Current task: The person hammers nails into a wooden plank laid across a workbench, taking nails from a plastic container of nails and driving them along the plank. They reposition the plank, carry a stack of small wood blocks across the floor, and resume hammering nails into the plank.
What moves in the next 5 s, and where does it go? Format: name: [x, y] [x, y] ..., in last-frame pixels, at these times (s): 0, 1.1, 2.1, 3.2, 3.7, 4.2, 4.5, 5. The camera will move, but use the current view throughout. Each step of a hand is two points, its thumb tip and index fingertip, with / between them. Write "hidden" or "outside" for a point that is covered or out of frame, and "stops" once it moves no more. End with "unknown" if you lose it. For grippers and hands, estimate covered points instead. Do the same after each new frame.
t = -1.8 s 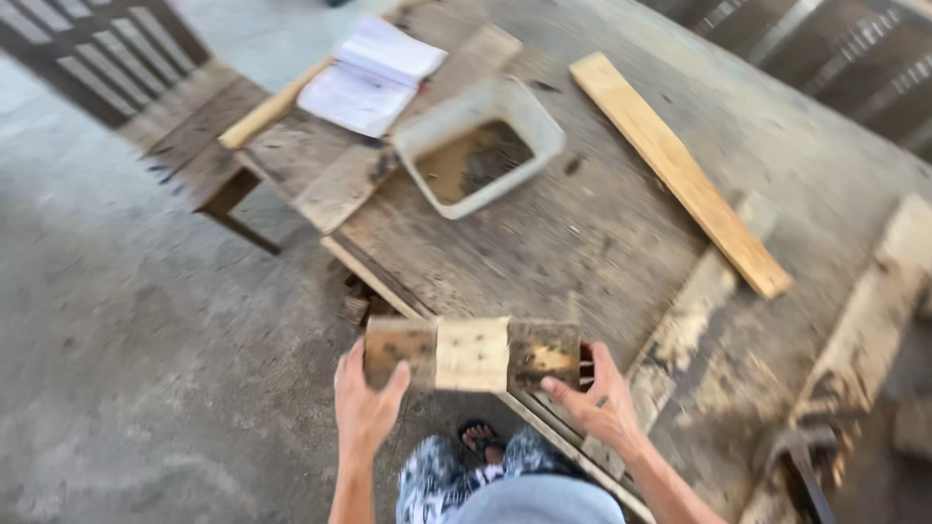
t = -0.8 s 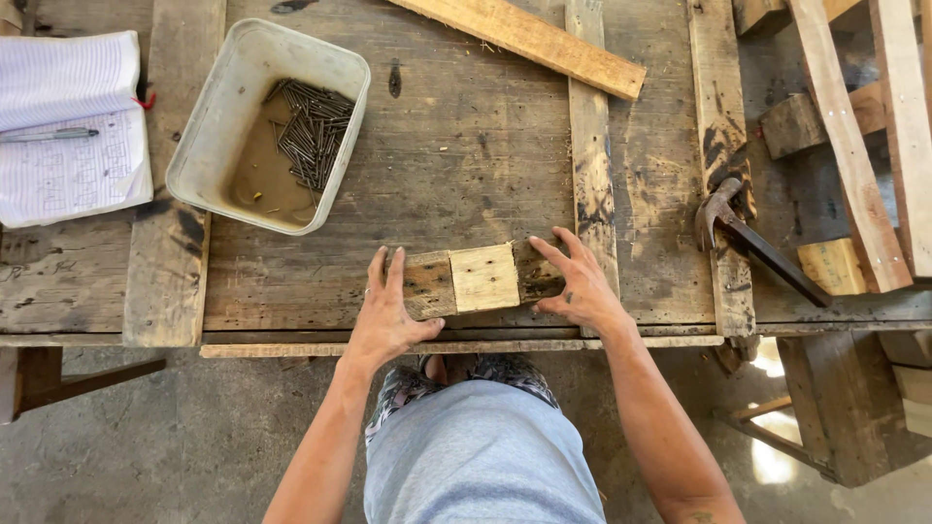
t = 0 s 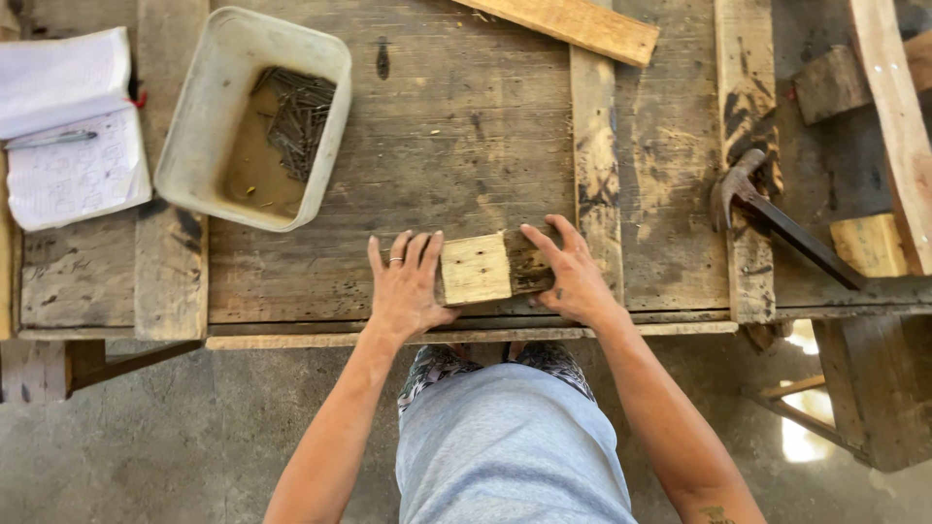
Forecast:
brown weathered wood block: [430, 274] hidden [413, 308] [375, 296] [377, 291] [371, 280] stops
pale wood block: [475, 269] [551, 299] stops
dark weathered wood block: [532, 261] [724, 299] [720, 288] stops
long golden wooden plank: [539, 9] [539, 9] [539, 9] outside [490, 23] [569, 115] [567, 297] [548, 309]
left hand: [456, 322]/[438, 232] [492, 350]/[489, 274] [391, 355]/[389, 265] [392, 332]/[346, 251] [392, 325]/[347, 244] [342, 264]/[287, 234] [279, 259]/[287, 245] [324, 305]/[300, 299]
right hand: [536, 301]/[526, 228] [727, 339]/[715, 262] [711, 330]/[751, 252] [578, 83]/[603, 0] [586, 145]/[601, 72] [723, 268]/[712, 192] [740, 314]/[718, 254] [726, 330]/[753, 259]

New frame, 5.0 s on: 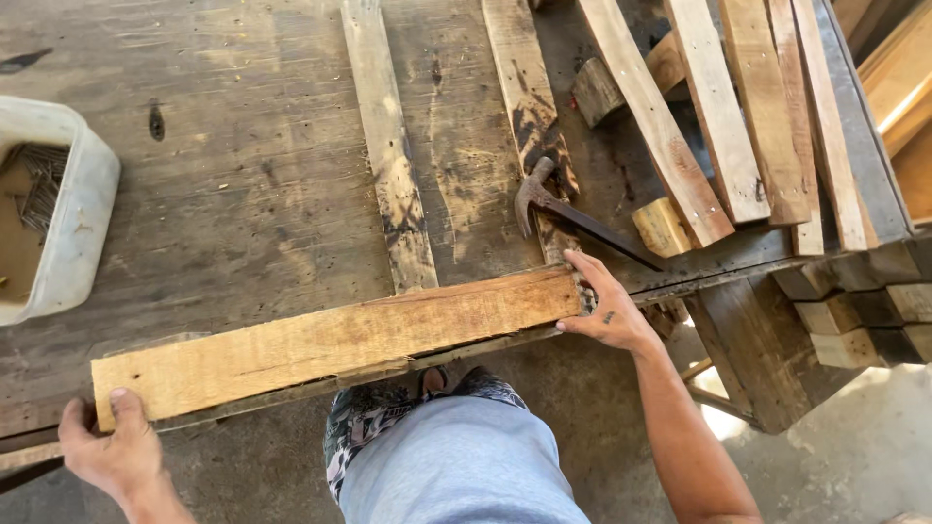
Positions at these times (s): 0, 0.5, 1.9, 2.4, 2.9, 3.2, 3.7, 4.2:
handful of nails: hidden hidden [57, 221] [39, 208] [14, 209] [40, 226] [400, 301] [518, 300]
left hand: [121, 386]/[91, 385] [108, 407]/[97, 396] [58, 207]/[35, 219] [51, 189]/[49, 193] outside/[8, 178] [22, 206]/[32, 200] [421, 302]/[420, 294] [536, 300]/[531, 292]
right hand: [561, 326]/[568, 254] [554, 333]/[572, 294] unknown

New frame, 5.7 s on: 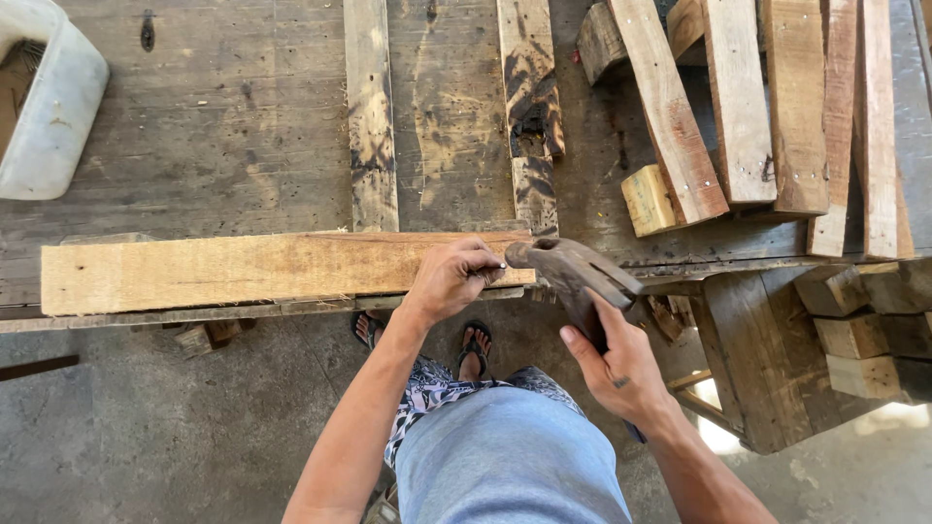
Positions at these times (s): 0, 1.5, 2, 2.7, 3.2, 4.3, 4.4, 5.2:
claw hammer: [590, 313] [596, 382] [598, 380] [608, 327] [594, 307] [617, 303] [660, 285] [573, 301]
left hand: [498, 273]/[500, 265] [448, 314]/[440, 242] [455, 309]/[445, 241] [478, 305]/[460, 237] [485, 301]/[470, 234] [493, 302]/[482, 233] stops
right hand: [567, 333]/[585, 291] [569, 374]/[578, 346] [570, 370]/[576, 343] [582, 350]/[602, 307] [573, 315]/[575, 274] [608, 326]/[619, 273] [620, 312]/[637, 267] [589, 326]/[586, 289]

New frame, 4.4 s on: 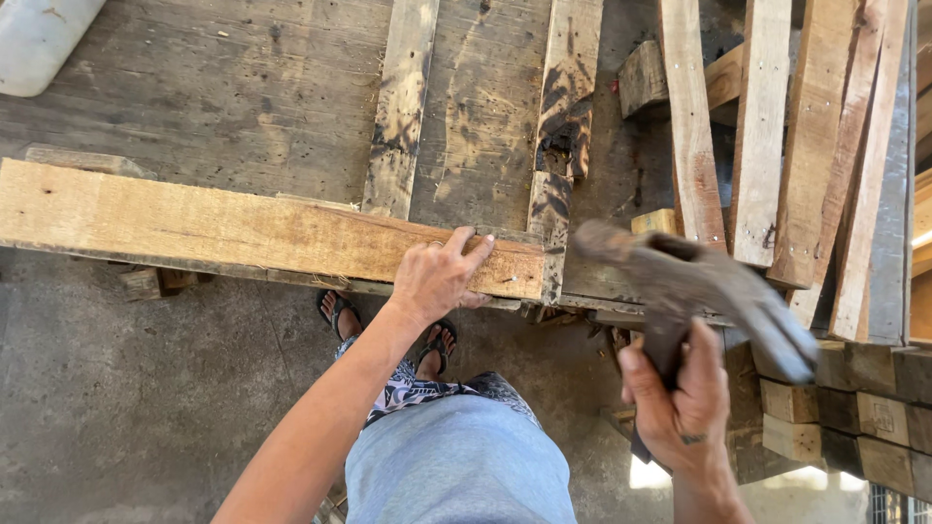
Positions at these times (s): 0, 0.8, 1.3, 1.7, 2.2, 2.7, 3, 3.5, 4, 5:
claw hammer: [670, 332] [576, 328] [659, 353] [660, 357] [618, 349] [559, 383] [534, 381] [593, 371] [563, 324] [706, 350]
left hand: [485, 310]/[489, 239] [484, 308]/[487, 240] [482, 313]/[485, 240] [475, 313]/[483, 240] [472, 307]/[479, 241] [443, 310]/[451, 247] [436, 311]/[444, 247] [459, 312]/[468, 246] [475, 307]/[482, 244] [479, 304]/[485, 239]
right hand: [620, 348]/[645, 308] [582, 354]/[587, 318] [619, 378]/[638, 353] [621, 386]/[643, 356] [592, 365]/[608, 329] [556, 363]/[551, 344] [532, 362]/[524, 347] [571, 376]/[584, 339] [573, 366]/[584, 322] [698, 373]/[686, 339]

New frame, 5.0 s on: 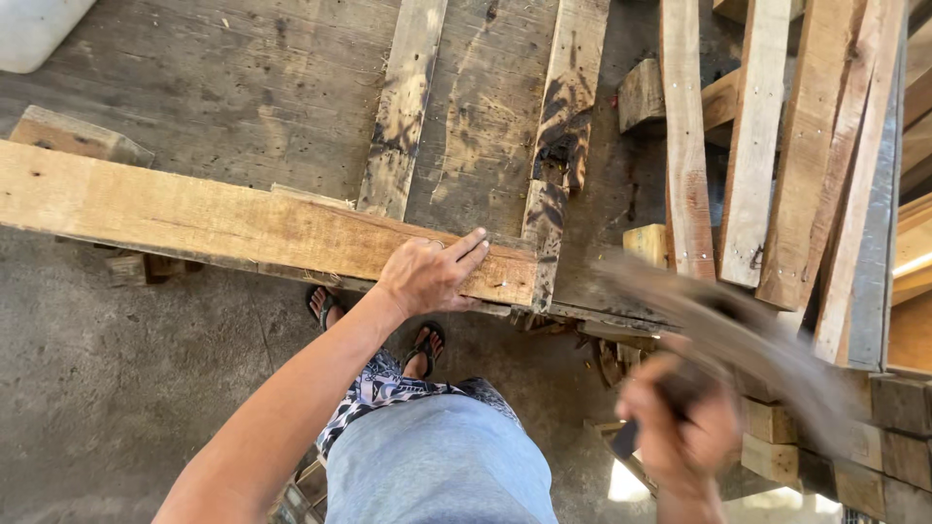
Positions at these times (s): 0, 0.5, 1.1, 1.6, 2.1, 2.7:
claw hammer: [692, 364] [564, 336] [539, 336] [673, 415] [792, 446] [758, 427]
right hand: [683, 386]/[673, 352] [551, 356]/[562, 342] [527, 359]/[541, 346] [586, 373]/[600, 364] [791, 479]/[796, 447] [770, 465]/[753, 439]

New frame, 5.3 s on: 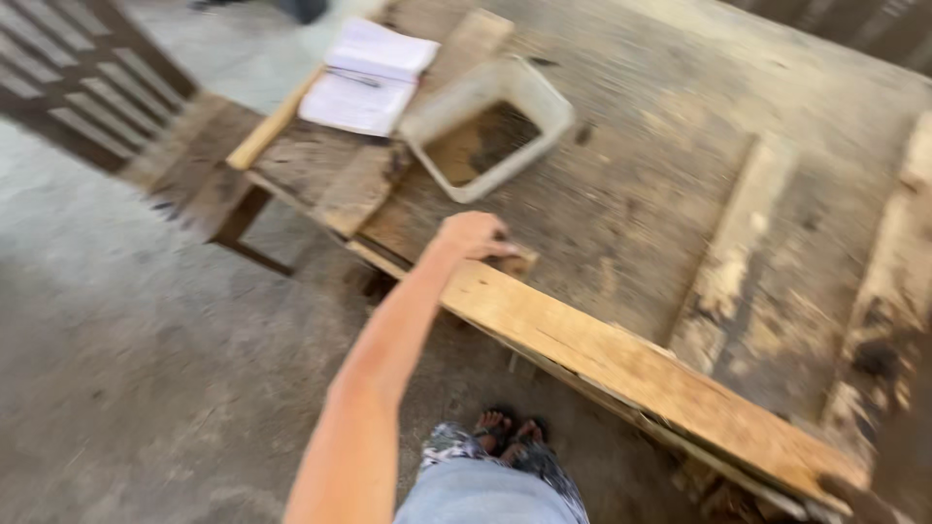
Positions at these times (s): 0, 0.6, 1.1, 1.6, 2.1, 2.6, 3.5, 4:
brown weathered wood block: [505, 262] [503, 279] [513, 297] [499, 303] [499, 303] [495, 296] [486, 292] [486, 297]
claw hammer: [865, 504] outside [573, 467] [560, 504] [502, 443] [518, 454] [557, 369] [548, 372]
handful of nails: hidden hidden [509, 286] [504, 281] hidden hidden hidden [473, 279]
left hand: [517, 256]/[505, 237] [500, 247]/[502, 251] [524, 291]/[523, 293] [519, 276]/[533, 289] [507, 275]/[523, 291] [508, 265]/[520, 280] [504, 244]/[519, 251] [477, 270]/[487, 260]
right hand: [823, 469]/[839, 482] outside [540, 461]/[551, 469] [551, 497]/[544, 500] [525, 416]/[512, 419] [530, 427]/[521, 435] [538, 376]/[541, 395] [529, 376]/[530, 394]

